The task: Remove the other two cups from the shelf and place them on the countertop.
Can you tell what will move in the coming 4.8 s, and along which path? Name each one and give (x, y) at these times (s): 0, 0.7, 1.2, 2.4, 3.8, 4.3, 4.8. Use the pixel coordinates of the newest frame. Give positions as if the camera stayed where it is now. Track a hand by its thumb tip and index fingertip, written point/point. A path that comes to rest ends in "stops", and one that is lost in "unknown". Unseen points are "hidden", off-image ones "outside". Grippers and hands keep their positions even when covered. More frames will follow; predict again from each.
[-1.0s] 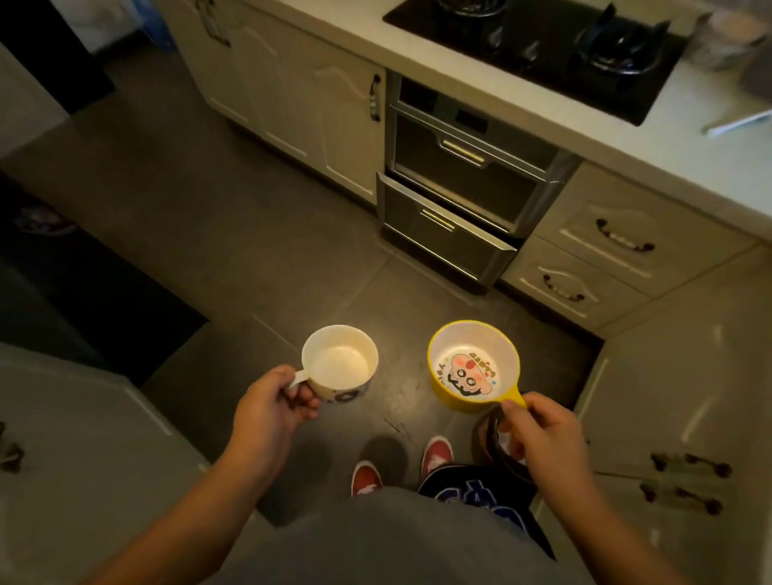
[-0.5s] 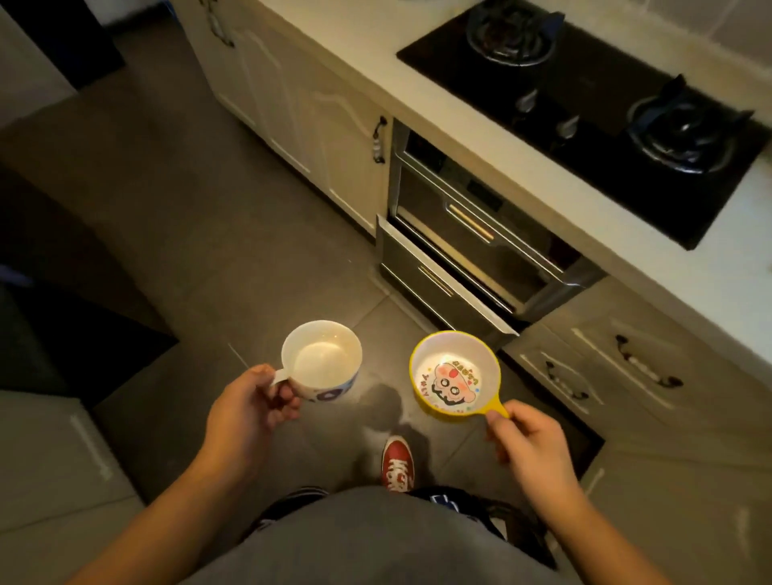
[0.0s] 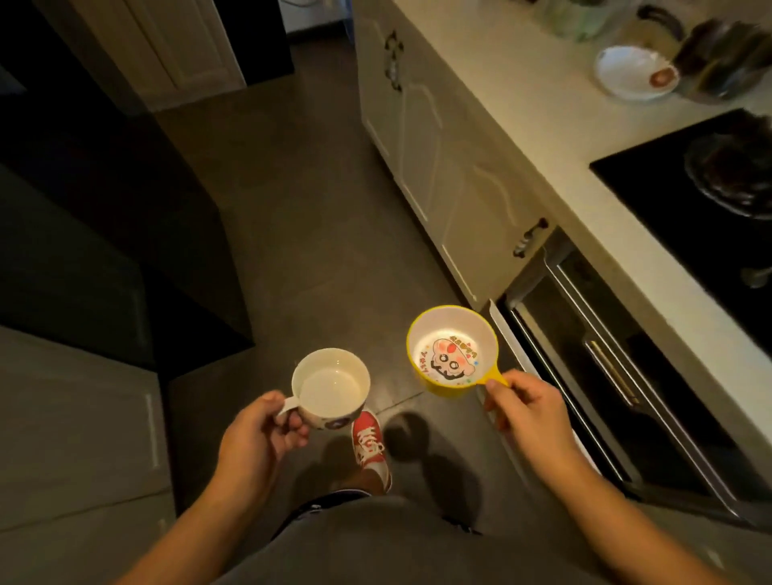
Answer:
white mug with blue print: (330, 387) (357, 170) (310, 94) outside outside outside outside
yellow cartoon cup with handle: (452, 350) (457, 186) (383, 72) outside outside outside outside
left hand: (279, 398)/(292, 413) (319, 174)/(330, 175) (278, 105)/(292, 100) outside outside outside outside
right hand: (489, 383)/(487, 403) (481, 203)/(479, 212) (408, 83)/(407, 86) outside outside outside outside

